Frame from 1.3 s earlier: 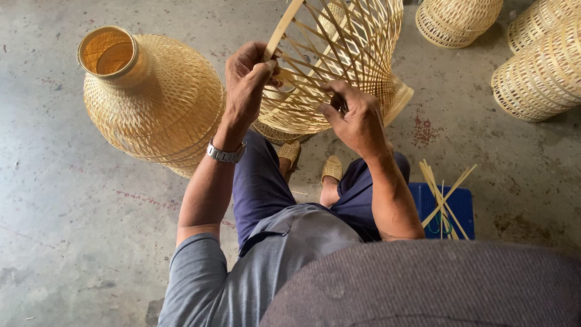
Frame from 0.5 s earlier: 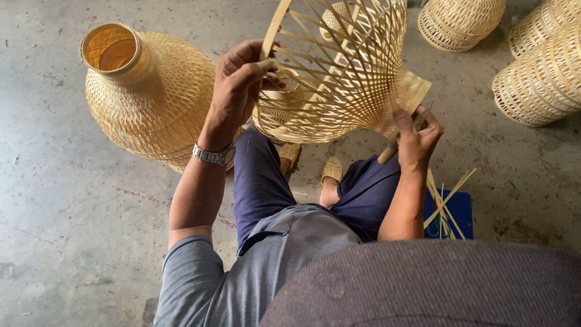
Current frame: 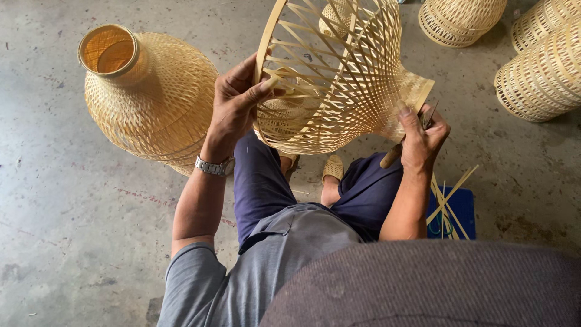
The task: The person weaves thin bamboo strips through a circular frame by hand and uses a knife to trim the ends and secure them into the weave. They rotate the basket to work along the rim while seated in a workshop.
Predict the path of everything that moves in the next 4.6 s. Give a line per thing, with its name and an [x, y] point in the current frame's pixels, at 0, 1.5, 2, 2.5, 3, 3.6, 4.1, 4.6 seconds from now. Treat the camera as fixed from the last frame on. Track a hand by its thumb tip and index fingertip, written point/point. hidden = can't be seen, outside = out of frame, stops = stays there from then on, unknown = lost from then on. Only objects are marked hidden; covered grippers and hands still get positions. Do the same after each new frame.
open-weave bamboo basket: [338, 77] [343, 75] [333, 66] [338, 63] [334, 61] [330, 62] [326, 64] [325, 64]
knife with wooden handle: [409, 138] [412, 137] [395, 130] [374, 121] [371, 118] [367, 117] stops
left hand: [270, 84]/[268, 48] [263, 85]/[264, 73] [261, 81]/[259, 57] [264, 90]/[259, 65] [264, 89]/[262, 62] [262, 90]/[259, 66] [257, 87]/[252, 62] [255, 89]/[251, 64]
right hand: [404, 106]/[417, 132] [409, 108]/[410, 109] [367, 109]/[375, 106] [336, 101]/[344, 98] [331, 99]/[333, 87] [330, 102]/[331, 95] [328, 103]/[327, 92] [321, 101]/[324, 96]

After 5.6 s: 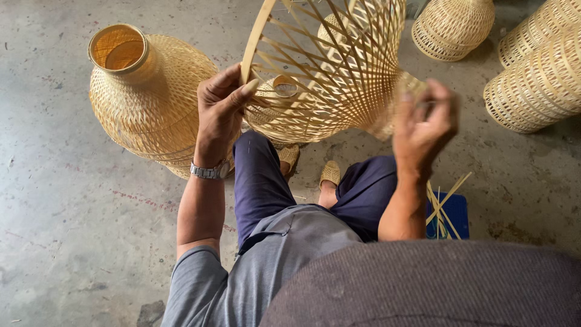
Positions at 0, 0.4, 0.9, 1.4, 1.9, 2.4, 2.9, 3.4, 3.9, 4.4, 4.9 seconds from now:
open-weave bamboo basket: [329, 65] [329, 67] [336, 78] [344, 75] [355, 75] [353, 85] [357, 85] [358, 87] [365, 87] stops
knife with wooden handle: [404, 139] [418, 146] [410, 139] [404, 151] [409, 149] [410, 161] [415, 162] [422, 159] [417, 158] [416, 156] [416, 152]
left hand: [251, 85]/[250, 62] [247, 83]/[248, 61] [257, 79]/[259, 67] [264, 94]/[262, 77] [251, 72]/[259, 54] [285, 62]/[287, 56] [285, 70]/[284, 64] [290, 81]/[297, 61] [327, 109]/[326, 85] [325, 105]/[322, 91] [327, 107]/[329, 89]
right hand: [404, 89]/[420, 87] [405, 109]/[412, 102] [393, 110]/[400, 110] [387, 121]/[393, 132] [390, 128]/[399, 139] [388, 143]/[395, 143] [390, 146]/[397, 142] [399, 139]/[407, 147] [396, 137]/[413, 156] [394, 136]/[413, 159] [394, 133]/[412, 151]

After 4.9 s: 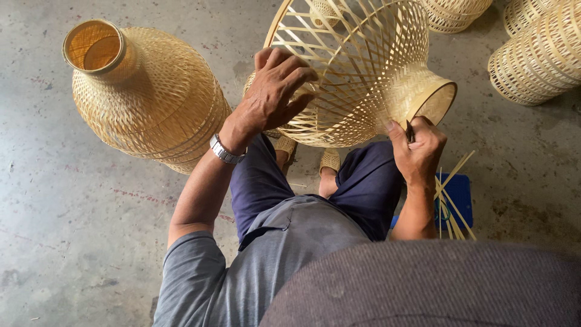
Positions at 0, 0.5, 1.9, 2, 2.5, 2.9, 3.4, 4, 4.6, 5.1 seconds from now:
open-weave bamboo basket: [356, 71] [355, 72] [347, 78] [345, 78] [338, 81] [337, 81] [338, 76] [338, 75] [342, 61] [352, 62]
left hand: [315, 97]/[316, 78] [311, 97]/[313, 76] [293, 97]/[298, 89] [291, 98]/[296, 90] [287, 109]/[294, 91] [292, 105]/[296, 91] [294, 102]/[296, 92] [245, 75]/[257, 66] [255, 86]/[263, 76] [264, 73]/[247, 49]
right hand: [388, 120]/[407, 138] [384, 120]/[406, 135] [377, 119]/[397, 128] [377, 118]/[397, 127] [376, 119]/[394, 128] [376, 118]/[396, 128] [377, 117]/[395, 128] [381, 117]/[402, 132] [387, 110]/[399, 128] [391, 114]/[405, 134]

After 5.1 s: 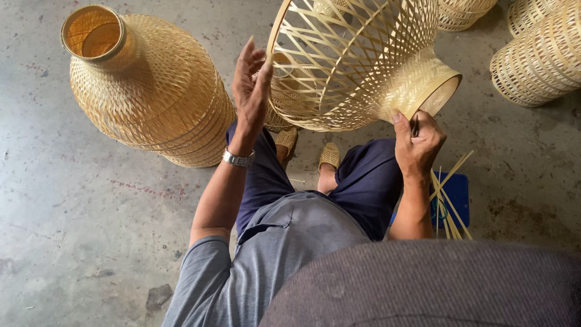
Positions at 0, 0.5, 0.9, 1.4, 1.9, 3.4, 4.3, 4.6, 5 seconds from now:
open-weave bamboo basket: [358, 56] [351, 65] [349, 66] [352, 60] [350, 55] [320, 44] [314, 50] [322, 52] [337, 55]
knife with wooden handle: [416, 133] [420, 137] [421, 138] [426, 138] hidden [394, 106] [422, 91] [407, 100] [396, 99]
left hand: [268, 65]/[251, 40] [269, 74]/[272, 62] [267, 79]/[269, 64] [262, 77]/[265, 49] [261, 77]/[256, 44] [272, 82]/[264, 54] [286, 74]/[288, 62] [289, 76]/[287, 53] [290, 80]/[291, 59]
right hand: [396, 110]/[408, 132] [399, 116]/[405, 126] [399, 116]/[404, 124] [403, 115]/[409, 123] [426, 111]/[433, 103] [321, 84]/[330, 33] [336, 79]/[321, 61] [330, 84]/[319, 56] [330, 66]/[327, 33]

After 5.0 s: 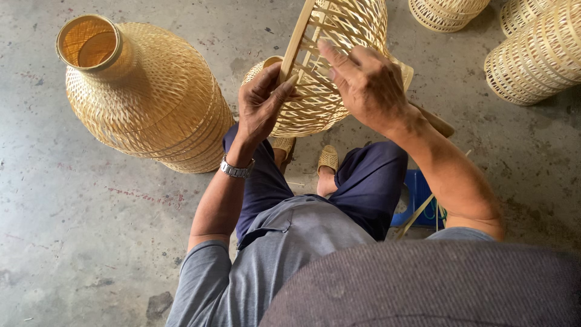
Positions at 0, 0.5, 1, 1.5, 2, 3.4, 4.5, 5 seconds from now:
open-weave bamboo basket: [336, 59] [332, 54] [342, 61] [342, 49] [328, 52] [313, 54] [357, 61] [354, 61]
knife with wooden handle: [395, 102] [398, 112] [372, 131] [349, 143] [378, 129] [409, 119] [414, 119] [414, 120]
left hand: [290, 84]/[291, 63] [288, 83]/[287, 62] [289, 82]/[291, 62] [286, 76]/[289, 57] [277, 75]/[283, 55] [248, 77]/[255, 59] [302, 95]/[291, 76] [300, 95]/[289, 81]
right hand: [330, 70]/[326, 38] [322, 95]/[306, 64] [305, 106]/[297, 75] [288, 125]/[282, 100] [320, 106]/[333, 63] [397, 62]/[401, 67] [389, 101]/[404, 109] [389, 102]/[402, 106]

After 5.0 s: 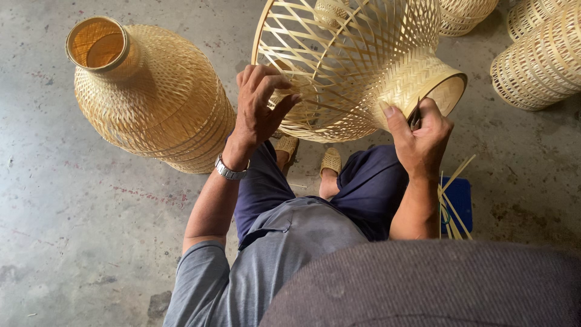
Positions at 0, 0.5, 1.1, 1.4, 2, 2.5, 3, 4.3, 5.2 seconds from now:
open-weave bamboo basket: [354, 64] [353, 62] [352, 62] [347, 62] [347, 64] [342, 66] [347, 67] [339, 60] [340, 59]
knife with wooden handle: [414, 123] [412, 124] [408, 123] [406, 124] [403, 124] [408, 122] [417, 136] [428, 132] [372, 117]
left hand: [300, 97]/[289, 84] [309, 106]/[298, 84] [308, 100]/[293, 84] [313, 98]/[305, 85] [303, 100]/[313, 84] [276, 86]/[271, 74] [250, 78]/[256, 64] [257, 74]/[254, 59] [272, 77]/[270, 56]
right hand: [388, 105]/[402, 109] [387, 107]/[402, 111] [385, 105]/[399, 112] [381, 106]/[397, 114] [377, 108]/[395, 118] [383, 107]/[396, 110] [397, 104]/[411, 119] [407, 112]/[429, 109] [326, 95]/[338, 83]

